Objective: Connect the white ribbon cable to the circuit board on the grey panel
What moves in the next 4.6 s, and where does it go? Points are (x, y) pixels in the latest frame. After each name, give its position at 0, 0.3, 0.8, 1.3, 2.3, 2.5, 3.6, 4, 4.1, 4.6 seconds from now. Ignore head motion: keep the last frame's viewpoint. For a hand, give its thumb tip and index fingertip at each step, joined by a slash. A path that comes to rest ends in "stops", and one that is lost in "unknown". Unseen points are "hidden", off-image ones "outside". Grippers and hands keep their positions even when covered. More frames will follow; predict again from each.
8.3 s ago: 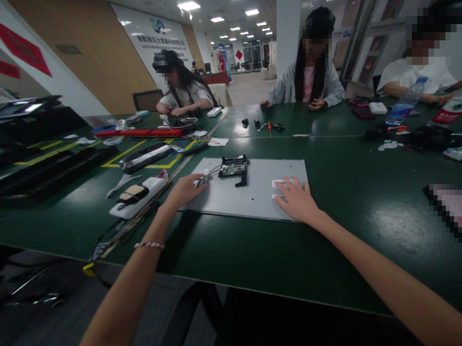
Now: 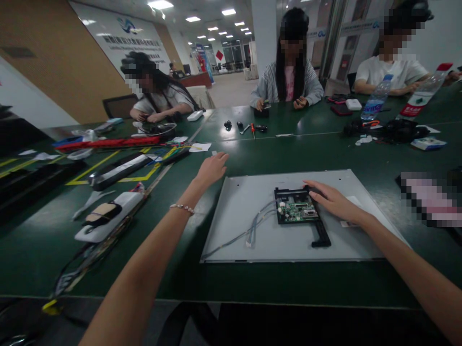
long white tape strip: (214, 153) (214, 153) (214, 153) (214, 153) (214, 153) (214, 153) (214, 153) (214, 158) (215, 159) (220, 163)
short white tape piece: (222, 160) (222, 160) hidden hidden hidden hidden (299, 188) stops
left hand: (226, 167)/(230, 156) (219, 162)/(220, 162) (249, 169)/(250, 169) (291, 190)/(293, 191) (294, 193)/(296, 194) (294, 193)/(295, 194) (259, 162)/(259, 161) (209, 174)/(217, 170) unknown

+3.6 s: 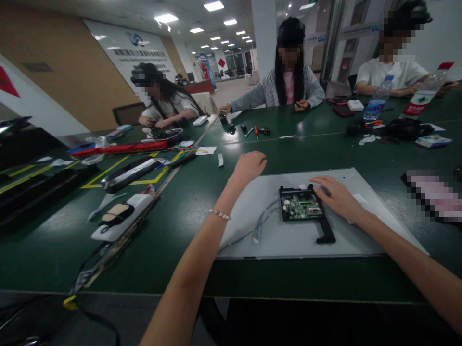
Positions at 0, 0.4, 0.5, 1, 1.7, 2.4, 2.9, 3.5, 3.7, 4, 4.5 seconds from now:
long white tape strip: (220, 160) (220, 160) (221, 160) (226, 163) (240, 186) (272, 235) (264, 225) (265, 219) (266, 220) (266, 220) (264, 216)
left hand: (264, 162)/(264, 161) (216, 175)/(223, 171) unknown
right hand: (315, 189)/(307, 182) (314, 190)/(308, 183) (315, 190)/(308, 183) (315, 191)/(308, 182) (315, 192)/(307, 180) (312, 203)/(301, 190) (278, 232)/(271, 235) (279, 237)/(275, 238) (279, 242)/(278, 243) (283, 243)/(285, 246) (287, 232)/(285, 233)

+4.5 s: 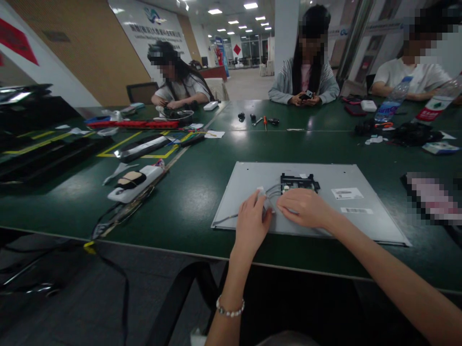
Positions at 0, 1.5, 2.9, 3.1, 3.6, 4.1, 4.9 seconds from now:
grey flat panel: (300, 200) (259, 185) (236, 176) stops
circuit board in black bracket with grey wires: (299, 185) (299, 185) (233, 165) (229, 159) (230, 154) stops
long white tape strip: (261, 192) (226, 145) stops
left hand: (268, 210)/(268, 199) (261, 209)/(269, 204) (242, 185)/(237, 167) (238, 173)/(231, 158) (211, 171)/(208, 166) (211, 136)/(212, 136) (222, 143)/(225, 143)
right hand: (281, 209)/(279, 212) (294, 197)/(292, 181) (262, 186)/(265, 174) (263, 186)/(265, 173) (263, 185)/(265, 173) (264, 185)/(265, 174) (267, 192)/(268, 178)

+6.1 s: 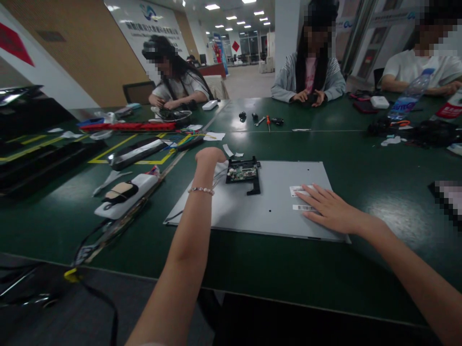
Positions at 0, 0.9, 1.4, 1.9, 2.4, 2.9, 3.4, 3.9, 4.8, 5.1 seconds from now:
grey flat panel: (258, 197) (281, 197) (312, 202) stops
circuit board in black bracket with grey wires: (243, 173) (243, 173) (243, 173) (278, 178) (295, 181) (306, 189) stops
right hand: (305, 214)/(296, 194) (333, 177)/(329, 167) (338, 183)/(342, 174) stops

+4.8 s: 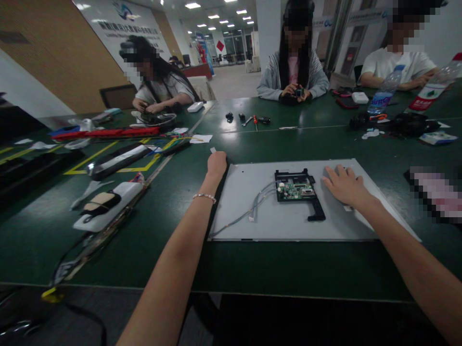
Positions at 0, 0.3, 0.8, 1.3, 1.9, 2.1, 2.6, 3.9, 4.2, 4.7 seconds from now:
long white tape strip: (213, 151) (213, 150) (249, 161) (249, 175) stops
left hand: (221, 158)/(224, 159) (219, 158)/(222, 159) (243, 158)/(248, 159) (254, 181)/(253, 185) (276, 191)/(277, 192) (280, 194)/(280, 194) (284, 195)/(284, 195) (288, 205)/(294, 194) (288, 205)/(293, 195) (252, 173)/(256, 164)
right hand: (325, 179)/(327, 170) (325, 178)/(327, 170) (325, 178)/(327, 170) (325, 178)/(327, 169) (292, 196)/(284, 189) (290, 198)/(284, 193) (292, 194)/(285, 193) (302, 173)/(297, 173) (302, 173)/(297, 174) (303, 172)/(299, 170)

